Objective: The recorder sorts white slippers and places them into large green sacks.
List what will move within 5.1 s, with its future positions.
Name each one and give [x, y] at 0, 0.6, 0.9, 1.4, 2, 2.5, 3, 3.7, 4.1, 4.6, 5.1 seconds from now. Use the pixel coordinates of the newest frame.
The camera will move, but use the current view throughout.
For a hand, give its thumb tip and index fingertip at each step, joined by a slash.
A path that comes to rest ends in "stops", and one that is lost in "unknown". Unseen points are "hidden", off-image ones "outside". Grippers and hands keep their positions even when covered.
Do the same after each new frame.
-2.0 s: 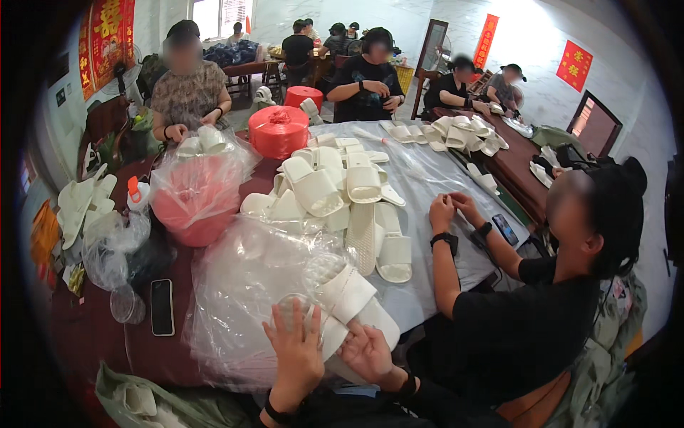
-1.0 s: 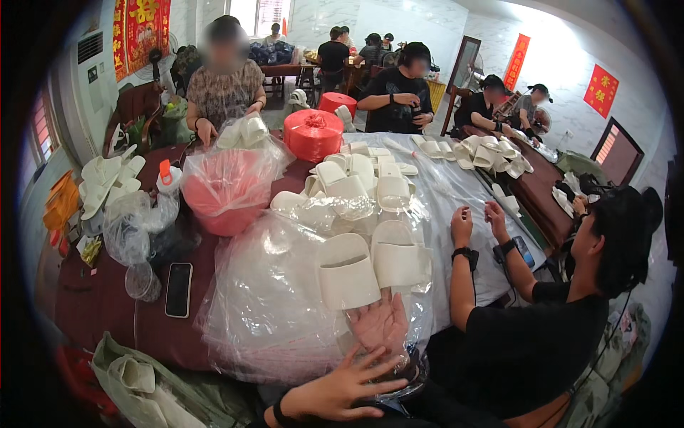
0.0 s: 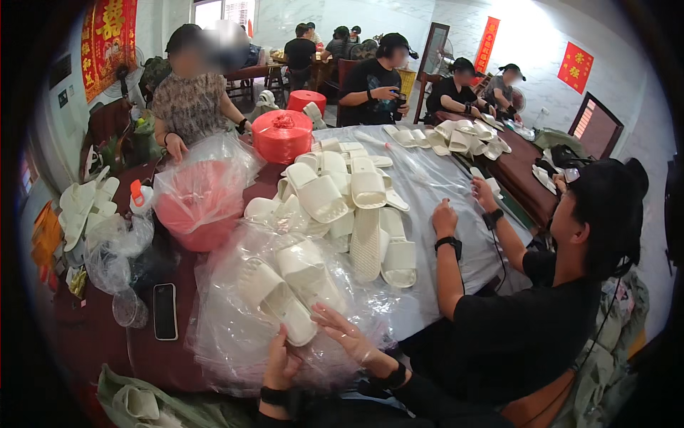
pair of white slippers: [291, 287] [280, 290] [281, 289] [281, 290] [282, 290] [284, 292] [281, 289] [281, 289] [286, 287] [210, 296] [173, 425]
clear plastic bag: [301, 294] [290, 300] [290, 300] [291, 299] [293, 299] [292, 300] [292, 299] [292, 299] [295, 299] [235, 306] [191, 422]
left hand: [283, 324]/[298, 320] [295, 330]/[298, 325] [295, 332]/[299, 328] [293, 334]/[295, 326] [293, 333]/[297, 328] [293, 333]/[297, 328] [292, 332]/[300, 328] [292, 333]/[298, 329] [295, 334]/[300, 329] [271, 355]/[271, 341] [218, 425]/[215, 418]
right hand: [324, 329]/[317, 305] [458, 397]/outside [435, 425]/outside outside outside outside unknown

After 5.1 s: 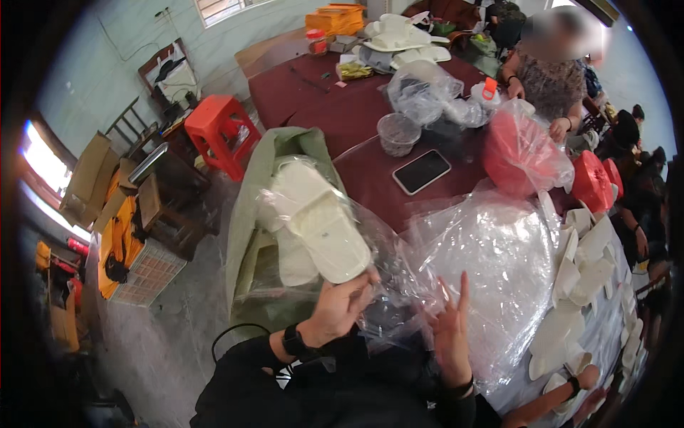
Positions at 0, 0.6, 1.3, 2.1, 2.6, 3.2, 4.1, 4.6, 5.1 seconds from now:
pair of white slippers: [318, 223] [355, 232] [303, 271] [285, 225] [294, 224] [318, 229] stops
clear plastic bag: [337, 241] [360, 247] [310, 276] [288, 231] [294, 230] [321, 233] stops
large green sack: [280, 230] [280, 230] [288, 245] [281, 223] [298, 226] [298, 231] [313, 233] [303, 220] [329, 222]
left hand: [367, 275]/[373, 269] [343, 306]/[341, 298] [267, 281]/[248, 254] [205, 210]/[212, 207] [266, 239]/[250, 219] [281, 251]/[262, 224] [275, 251]/[265, 225] [193, 197]/[193, 195] [342, 275]/[352, 247]
right hand: [448, 305]/[453, 278] [391, 280]/[389, 267] [355, 299]/[343, 291] [296, 272]/[291, 252] [290, 285]/[285, 255] [340, 263]/[354, 273] [397, 231]/[385, 236] [399, 231]/[387, 241] [387, 282]/[397, 261]

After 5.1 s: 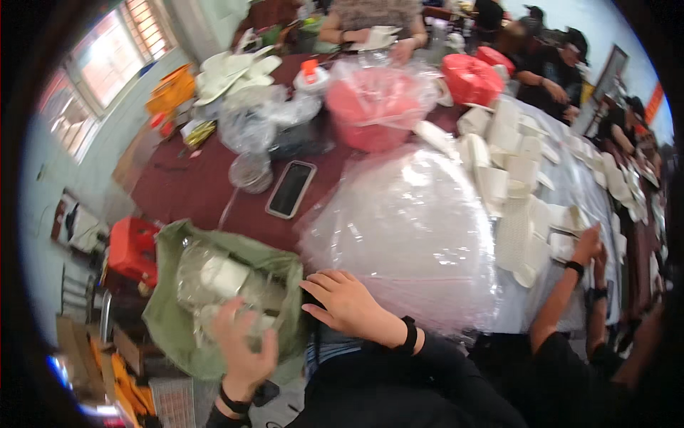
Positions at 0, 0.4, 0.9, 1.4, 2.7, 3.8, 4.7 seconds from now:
pair of white slippers: [524, 238] [524, 238] [524, 238] [521, 234] [489, 224] [457, 245] [455, 246]
left hand: [261, 331]/[245, 310] [393, 285]/[395, 261] [390, 278]/[391, 260] [413, 300]/[426, 291] [416, 306]/[425, 281] stops
right hand: [310, 310]/[307, 287] [430, 274]/[440, 254] [507, 257]/[526, 253] [512, 257]/[519, 261] [552, 262]/[543, 243] [497, 264]/[485, 252] [454, 261]/[462, 231]

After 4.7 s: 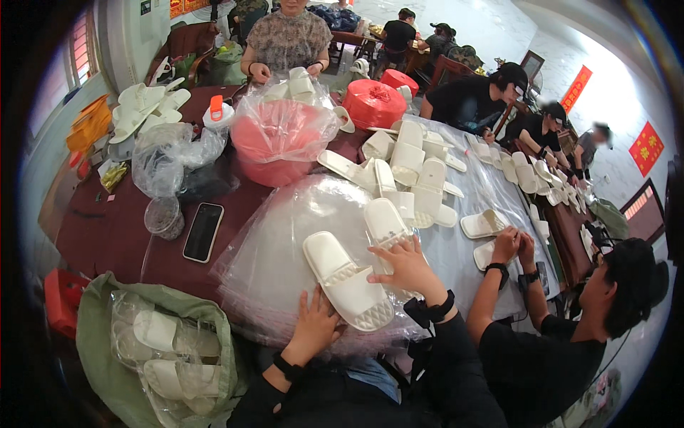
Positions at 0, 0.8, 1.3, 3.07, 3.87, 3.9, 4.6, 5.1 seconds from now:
pair of white slippers: [369, 267] [369, 268] [394, 298] [358, 317] [354, 267] [356, 265] [359, 288] [355, 279]
clear plastic bag: hidden hidden hidden [316, 254] [357, 226] [359, 225] [374, 233] [348, 242]
left hand: [342, 329]/[343, 303] [343, 326]/[345, 300] [334, 317]/[341, 297] [328, 295]/[326, 269] [357, 316]/[368, 291] [357, 317]/[368, 292] [335, 291]/[324, 265] [322, 286]/[330, 278]
right hand: [372, 281]/[374, 251] [377, 276]/[382, 269] [420, 303]/[412, 300] [362, 345]/[376, 328] [361, 311]/[365, 294] [362, 310]/[366, 294] [371, 305]/[375, 297] [359, 283]/[364, 275]

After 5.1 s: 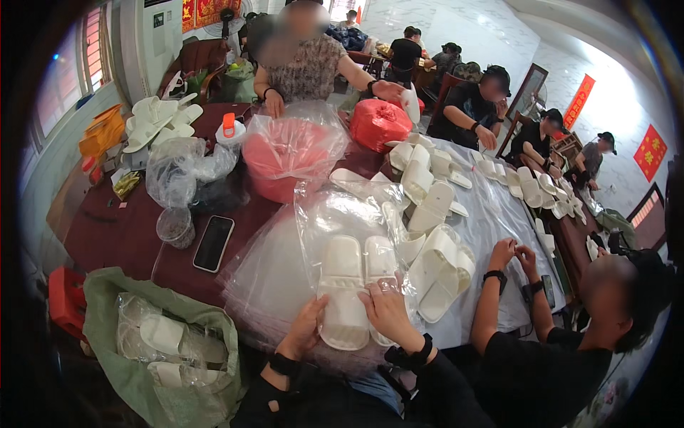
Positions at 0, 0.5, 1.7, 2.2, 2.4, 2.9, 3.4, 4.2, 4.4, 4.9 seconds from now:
pair of white slippers: [359, 292] [348, 276] [348, 246] [338, 248] [340, 243] [323, 266] [358, 233] [144, 345] [142, 354] [165, 356]
clear plastic bag: [353, 257] [348, 265] [348, 253] [342, 258] [344, 254] [332, 275] [366, 236] [149, 338] [145, 347] [166, 352]
left hand: [327, 298]/[335, 292] [338, 322]/[340, 299] [333, 317]/[335, 296] [331, 317]/[329, 292] [344, 312]/[343, 289] [367, 332]/[370, 296] [190, 349]/[171, 326] [101, 364]/[96, 355] [102, 366]/[93, 353] [116, 368]/[110, 354]
right hand: [363, 297]/[368, 289] [351, 278]/[357, 273] [338, 303]/[335, 269] [375, 301]/[366, 281] [385, 288]/[387, 267] [373, 298]/[394, 265] [425, 263]/[426, 243] [174, 333]/[170, 330] [167, 340]/[165, 338] [177, 365]/[183, 338]

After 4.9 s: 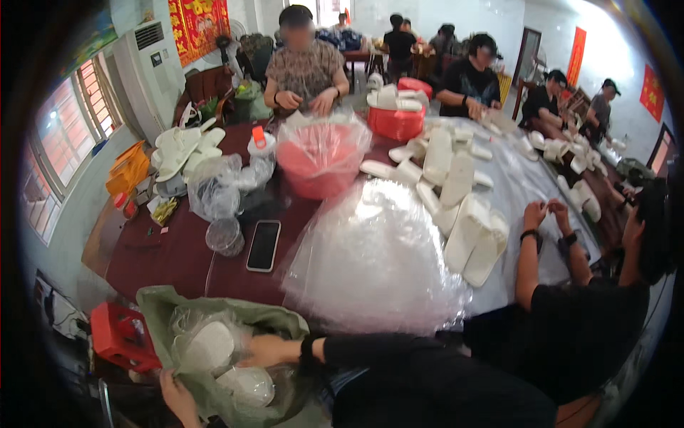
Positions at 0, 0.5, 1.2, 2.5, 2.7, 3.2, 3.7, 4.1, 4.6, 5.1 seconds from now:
pair of white slippers: [227, 362] [212, 347] stops
clear plastic bag: [227, 358] [221, 329] stops
large green sack: [230, 364] [212, 339] stops
left hand: [174, 384]/[166, 372] [245, 305]/[243, 267] [329, 228]/[298, 213] [341, 231]/[312, 219] [337, 209]/[320, 189] [316, 176]/[320, 172] [314, 175]/[318, 168] [344, 227]/[341, 212] [377, 307]/[380, 275] [377, 298]/[378, 281]
right hand: [239, 368]/[242, 342] [346, 262]/[347, 247] [433, 220]/[442, 216] [339, 223]/[337, 205] [338, 224]/[338, 205] [335, 225]/[335, 209] [331, 227]/[330, 209] [344, 228]/[343, 207] [409, 219]/[416, 196] [470, 249]/[484, 244]

